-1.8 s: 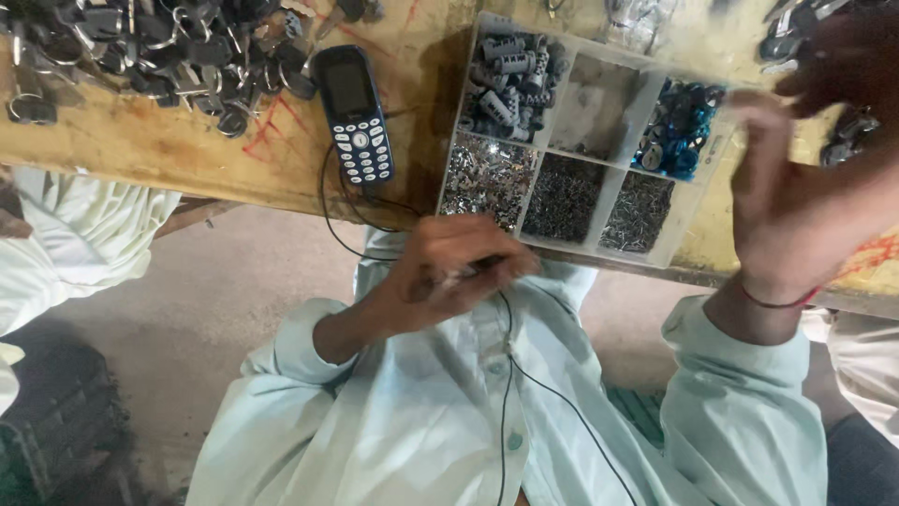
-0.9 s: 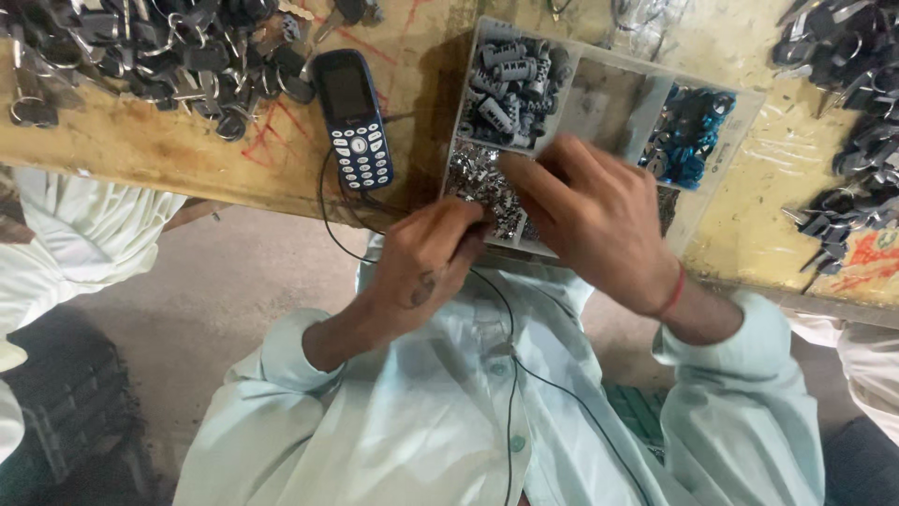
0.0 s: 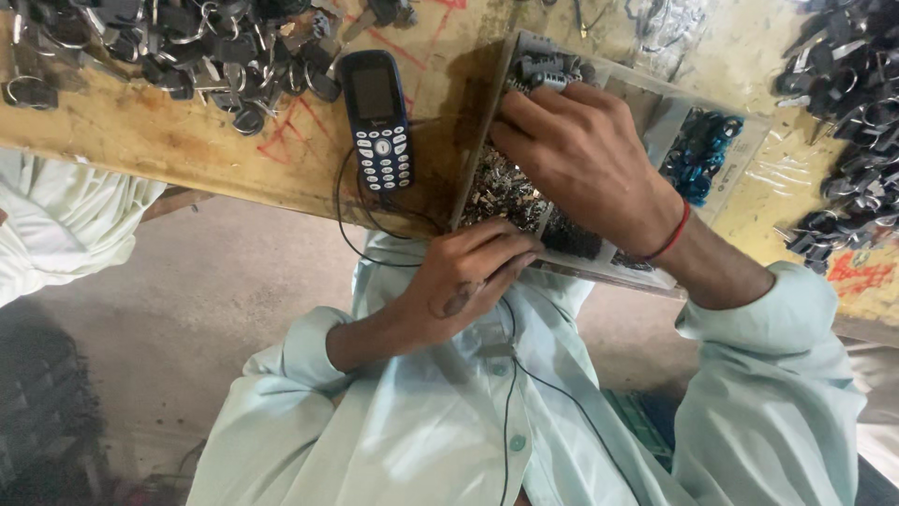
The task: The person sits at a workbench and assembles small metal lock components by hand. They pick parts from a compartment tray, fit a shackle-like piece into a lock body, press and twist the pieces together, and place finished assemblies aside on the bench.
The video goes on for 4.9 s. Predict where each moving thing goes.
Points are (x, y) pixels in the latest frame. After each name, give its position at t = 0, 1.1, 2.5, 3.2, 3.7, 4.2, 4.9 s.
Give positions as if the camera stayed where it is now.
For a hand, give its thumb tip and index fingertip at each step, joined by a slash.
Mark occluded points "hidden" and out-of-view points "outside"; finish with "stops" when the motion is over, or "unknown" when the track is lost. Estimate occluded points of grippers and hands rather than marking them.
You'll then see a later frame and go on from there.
left hand: (527, 262)/(537, 249) (543, 267)/(563, 253) (546, 251)/(560, 240) (561, 253)/(567, 236) (568, 265)/(587, 246) (569, 268)/(573, 254) (571, 266)/(576, 257)
right hand: (524, 156)/(509, 135) (587, 114)/(594, 108) (563, 239)/(571, 228) (593, 246)/(592, 245) (592, 256)/(584, 261) (589, 255)/(597, 222) (579, 274)/(595, 262)

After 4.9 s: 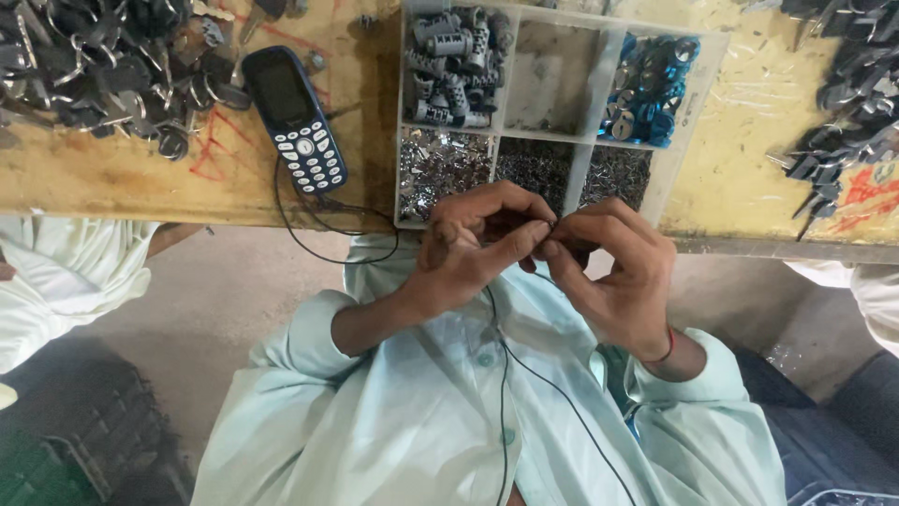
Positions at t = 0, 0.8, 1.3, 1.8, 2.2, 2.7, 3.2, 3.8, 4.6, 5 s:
tiny metal lock shutter with spring: (551, 231) (546, 244) (524, 234) (528, 251) (535, 255) (516, 234) (520, 232) hidden hidden hidden
left hand: (540, 234)/(546, 223) (531, 241)/(539, 228) (521, 245)/(527, 230) (519, 251)/(526, 246) (521, 260)/(529, 250) (505, 231)/(509, 229) (520, 237)/(510, 234) (521, 238)/(506, 235) (533, 254)/(529, 216) (533, 243)/(539, 226)
right hand: (549, 241)/(561, 226) (555, 254)/(561, 245) (534, 242)/(536, 239) (521, 121)/(522, 90) (491, 76)/(501, 30) (537, 245)/(536, 211) (548, 234)/(534, 213) (558, 241)/(535, 219) (545, 235)/(548, 204) (645, 90)/(660, 87)

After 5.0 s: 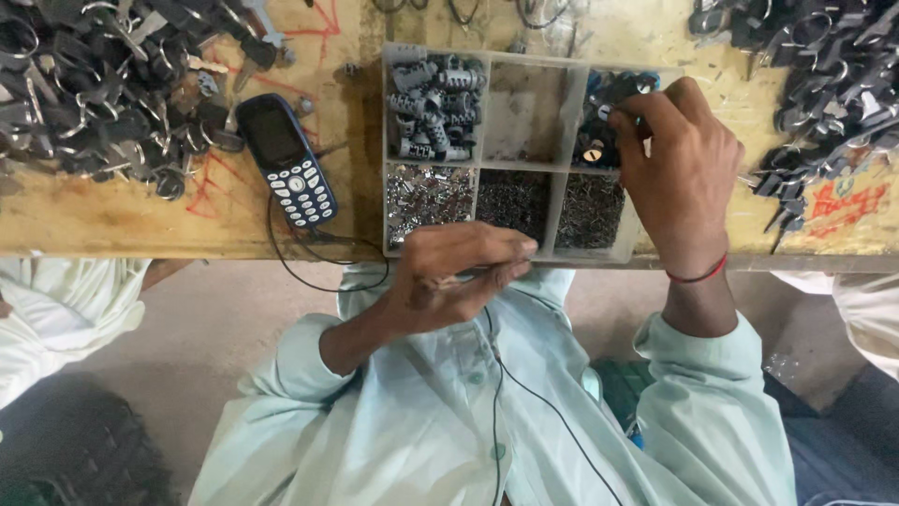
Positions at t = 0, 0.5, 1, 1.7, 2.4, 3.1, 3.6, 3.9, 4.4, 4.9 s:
grey slotted lock cylinder: (531, 245) (530, 243) (533, 242) (531, 272) (525, 233) (522, 243) (553, 246) (668, 154) (673, 148) (673, 148)
blue metal lock cap: hidden (644, 143) (547, 241) (541, 273) (539, 235) (531, 245) (562, 247) (675, 169) (678, 161) (678, 161)
pair of black-headed keys on a ring: hidden hidden hidden hidden hidden (602, 252) (577, 258) (608, 236) (678, 186) (678, 186)
left hand: (518, 266)/(522, 250) (514, 260)/(531, 248) (519, 265)/(526, 253) (532, 287)/(556, 257) (532, 246)/(542, 220) (500, 258)/(533, 221) (544, 283)/(548, 240) (440, 226)/(429, 222) (435, 224)/(430, 214) (481, 236)/(487, 212)
right hand: (616, 117)/(630, 114) (641, 152)/(649, 143) (565, 260)/(558, 234) (534, 280)/(539, 226) (811, 104)/(827, 100) (582, 234)/(594, 199) (600, 236)/(590, 202) (671, 177)/(680, 142) (510, 228)/(509, 209) (524, 230)/(525, 214)

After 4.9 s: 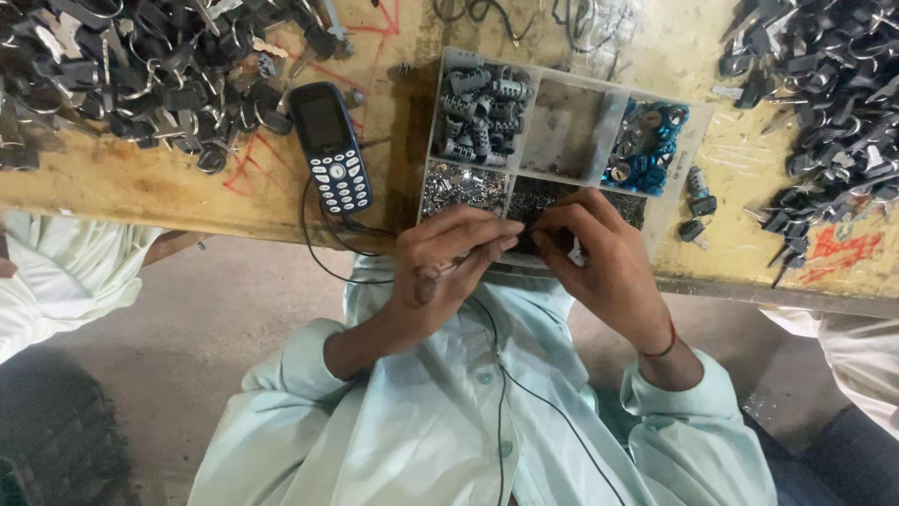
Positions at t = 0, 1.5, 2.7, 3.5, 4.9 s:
tiny metal lock shutter with spring: (518, 233) (542, 252) (549, 253) (556, 261) (561, 269)
left hand: (504, 245)/(514, 223) (534, 256)/(535, 239) (543, 260)/(543, 248) (544, 263)/(552, 252) (545, 272)/(549, 258)
right hand: (543, 245)/(546, 229) (550, 257)/(562, 243) (614, 230)/(624, 226) (559, 269)/(568, 265) (559, 275)/(564, 272)

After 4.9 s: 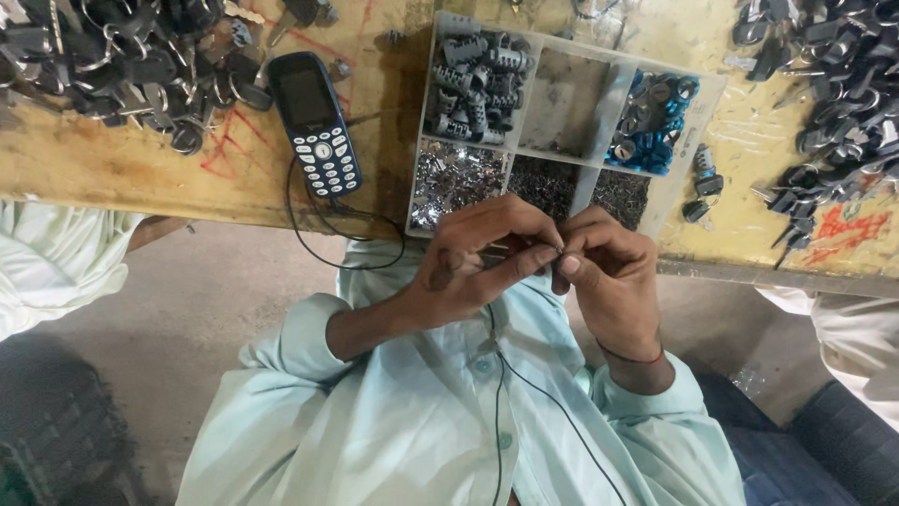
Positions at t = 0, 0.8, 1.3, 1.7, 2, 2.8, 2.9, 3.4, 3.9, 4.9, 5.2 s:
grey slotted lock cylinder: (704, 160) (704, 160) (704, 160) (704, 160) (704, 160) (704, 160) (704, 160) (704, 160) (704, 160) (725, 143) (615, 187)
blue metal lock cap: (707, 173) (707, 173) (707, 173) (707, 173) (707, 173) (707, 173) (707, 173) (707, 173) (707, 173) (718, 155) (617, 194)
pair of black-headed keys on a ring: (702, 198) (702, 198) (702, 198) (702, 198) (702, 198) (702, 198) (702, 198) (702, 198) (702, 198) (702, 184) (614, 222)
grey slotted lock cylinder: hidden hidden (541, 41) (564, 201) (563, 229) (547, 235) (554, 243) (564, 238) (559, 239) (550, 242) (564, 242)
blue metal lock cap: hidden hidden hidden hidden hidden hidden hidden (593, 242) (559, 254) (567, 248) (563, 246)
tiny metal lock shutter with spring: (560, 253) (555, 243) (558, 247) (542, 223) (555, 238) hidden hidden hidden hidden hidden hidden
left hand: (544, 257)/(549, 242) (545, 244)/(549, 240) (548, 251)/(553, 248) (534, 226)/(541, 226) (546, 241)/(539, 239) (539, 249)/(542, 227) (544, 256)/(548, 238) (535, 263)/(556, 249) (546, 273)/(563, 260) (557, 261)/(570, 230) (546, 253)/(570, 222)
right hand: (558, 259)/(564, 256) (564, 137)/(570, 121) (524, 70)/(541, 37) (564, 214)/(563, 182) (580, 224)/(570, 205) (612, 155)/(617, 149) (647, 109)/(659, 106) (598, 253)/(594, 223) (576, 261)/(594, 216) (696, 204)/(716, 199) (599, 235)/(651, 229)

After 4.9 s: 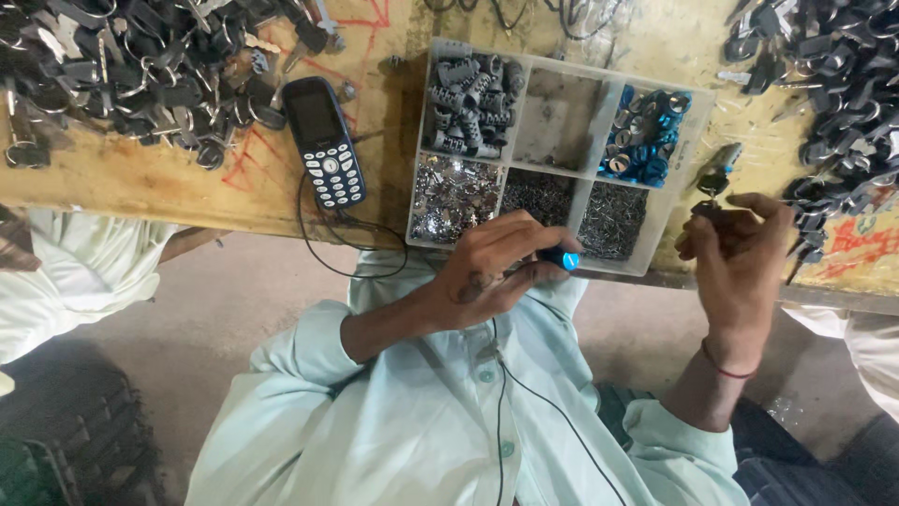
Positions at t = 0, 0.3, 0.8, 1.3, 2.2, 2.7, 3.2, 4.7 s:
grey slotted lock cylinder: (728, 157) (611, 200) (615, 202) hidden hidden hidden hidden hidden
blue metal lock cap: (722, 169) (614, 207) (610, 209) hidden hidden hidden hidden hidden
pair of black-headed keys on a ring: (709, 198) (615, 235) (591, 236) hidden hidden hidden hidden hidden
tiny metal lock shutter with spring: hidden hidden hidden hidden (502, 232) (562, 252) stops
left hand: (560, 273)/(570, 242) (549, 266)/(570, 234) (555, 275)/(559, 238) (513, 260)/(511, 254) (496, 235)/(496, 217) (544, 255)/(551, 240) (547, 265)/(557, 249) (549, 257)/(559, 247)
right hand: (704, 218)/(725, 213) (602, 248)/(654, 242) (576, 266)/(602, 244) (637, 167)/(737, 71) (551, 231)/(556, 216) (570, 250)/(567, 248) (571, 261)/(565, 256) (577, 266)/(582, 260)

